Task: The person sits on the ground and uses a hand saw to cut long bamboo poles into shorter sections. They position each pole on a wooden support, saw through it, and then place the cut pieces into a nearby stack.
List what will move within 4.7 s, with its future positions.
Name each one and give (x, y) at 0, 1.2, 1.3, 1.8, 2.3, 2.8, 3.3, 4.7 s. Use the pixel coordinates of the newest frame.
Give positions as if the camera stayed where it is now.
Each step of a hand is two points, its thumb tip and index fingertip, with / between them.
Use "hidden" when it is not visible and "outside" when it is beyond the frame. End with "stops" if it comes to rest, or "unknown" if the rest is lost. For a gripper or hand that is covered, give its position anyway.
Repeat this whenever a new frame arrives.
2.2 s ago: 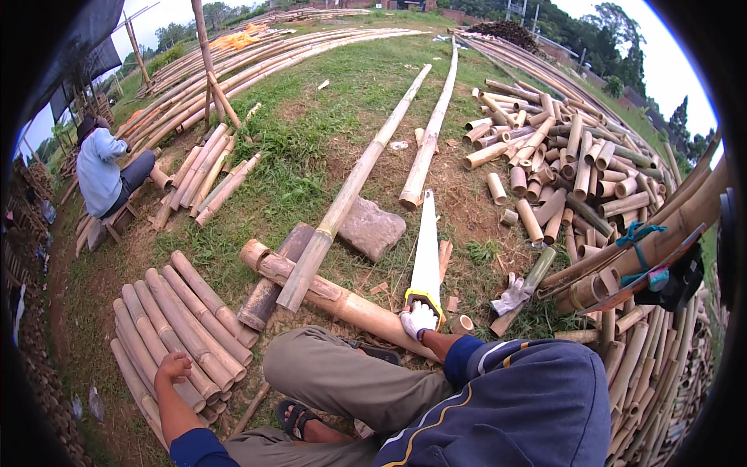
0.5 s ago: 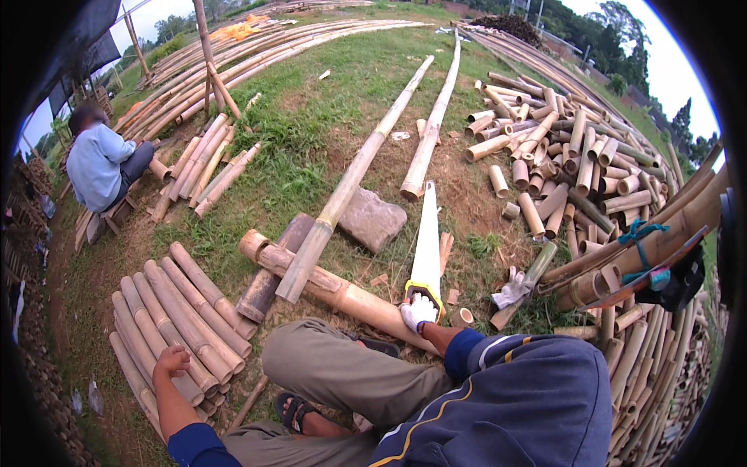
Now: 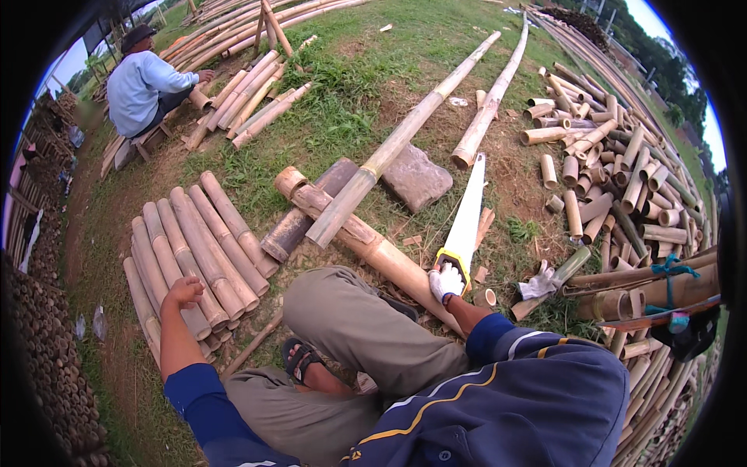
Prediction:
long greenish bamboo pole: (391, 148) (391, 148) (395, 144) (387, 154) (360, 157) (357, 170) (359, 194) (362, 190)
thin split bamboo measuring stick: (254, 343) (254, 343) (254, 343) (254, 343) (254, 343) (254, 343) (254, 343) (297, 279)
left hand: (204, 285)/(200, 282) (341, 254)/(313, 225) (342, 246)/(315, 226) (325, 258)/(303, 242) (245, 315)/(246, 318) (238, 334)/(233, 335) (268, 354)/(252, 346) (297, 297)/(286, 278)

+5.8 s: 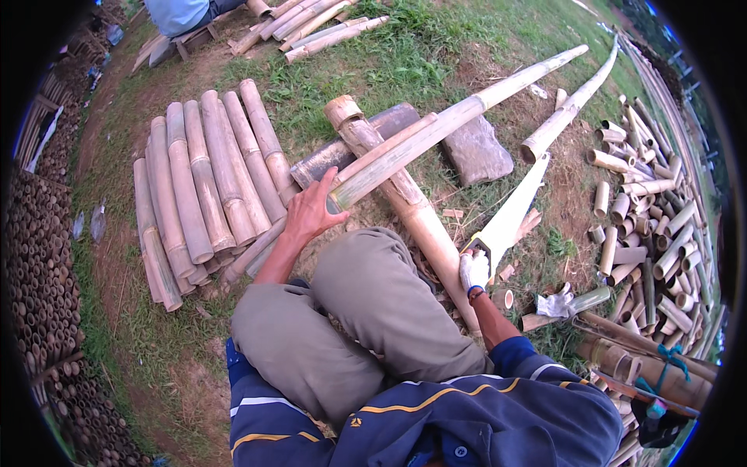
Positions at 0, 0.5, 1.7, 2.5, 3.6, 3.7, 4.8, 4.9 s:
hand saw with yellow and black handle: (505, 222) (503, 227) (503, 220) (505, 226) (525, 194) (523, 189) (512, 212) (515, 211)
long greenish bamboo pole: (426, 140) (391, 159) stops
thin split bamboo measuring stick: (345, 174) (294, 206) (310, 197) (295, 189) (357, 173) (354, 172) (363, 162) (366, 161)
left hand: (346, 214)/(333, 167) (301, 242)/(281, 202) (286, 226)/(280, 211) (291, 209)/(283, 186) (372, 174)/(367, 157) (371, 173)/(366, 155) (366, 181)/(360, 155) (364, 181)/(358, 155)

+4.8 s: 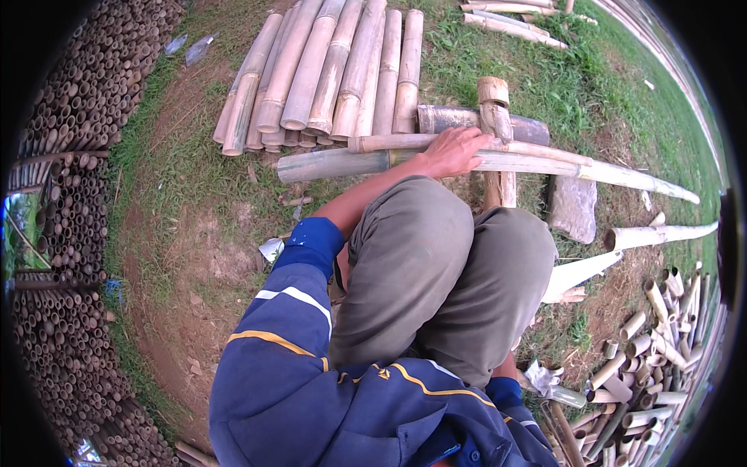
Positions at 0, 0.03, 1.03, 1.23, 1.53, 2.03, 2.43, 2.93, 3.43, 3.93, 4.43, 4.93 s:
hand saw with yellow and black handle: (566, 277) (569, 278) (556, 285) (556, 277) (555, 282) (554, 280) (550, 281) (553, 280) (555, 282) (561, 282) (559, 280) (575, 293)
long greenish bamboo pole: (508, 162) (509, 162) (529, 163) (526, 153) (537, 159) (533, 157) (483, 149) (475, 150) (476, 158) (477, 160) (482, 156) (473, 153)
thin split bamboo measuring stick: (484, 144) (487, 144) (490, 140) (486, 130) (494, 124) stops
left hand: (484, 159)/(493, 135) (482, 159)/(491, 134) (443, 173)/(464, 134) (429, 168)/(450, 131) (427, 162)/(436, 137) (360, 167)/(367, 139) (265, 185)/(268, 150) (341, 174)/(347, 140) (388, 177)/(390, 150) (422, 177)/(421, 147) (416, 176)/(414, 146) (376, 171)/(379, 142)
right hand: (514, 284)/(515, 284) (514, 284)/(516, 284) (512, 280)/(512, 284) (510, 276)/(512, 282) (509, 276)/(512, 283) (506, 276)/(511, 282) (505, 276)/(510, 282) (507, 277)/(512, 279) (514, 280)/(515, 283) (516, 282)/(515, 285) (512, 279)/(515, 281) (532, 299)/(544, 297)

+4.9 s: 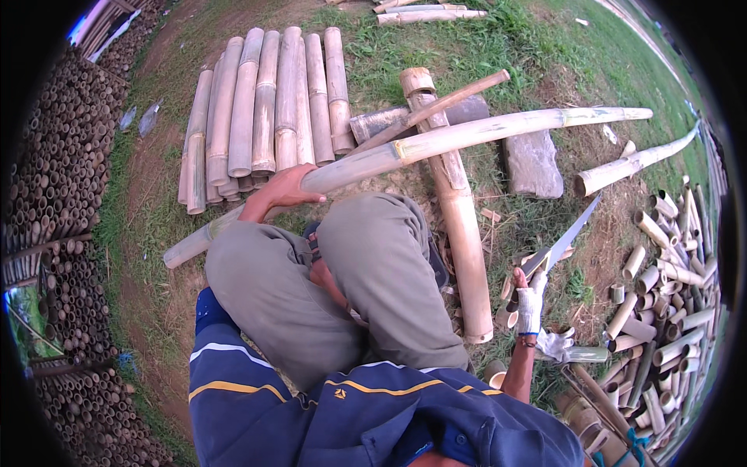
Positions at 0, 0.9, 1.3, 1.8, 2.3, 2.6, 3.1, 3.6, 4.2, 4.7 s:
hand saw with yellow and black handle: (558, 249) (529, 202) (448, 183) (430, 160) (442, 199) (430, 167) (417, 118) (424, 138) (431, 156) (439, 201)
thin split bamboo measuring stick: (424, 113) (436, 121) (445, 116) stops
left hand: (322, 195)/(318, 167) (368, 129)/(367, 141) (386, 153)/(380, 129) (359, 182)/(349, 156) (359, 180)/(352, 156) (358, 182)/(354, 157) (363, 181)/(359, 153) stops
right hand: (515, 268)/(528, 262) (507, 286)/(506, 269) (457, 261)/(461, 238) (445, 235)/(456, 214) (452, 267)/(462, 240) (447, 247)/(456, 217) (440, 202)/(448, 177) (438, 211)/(445, 187) (446, 225)/(455, 203) (453, 265)/(463, 238)

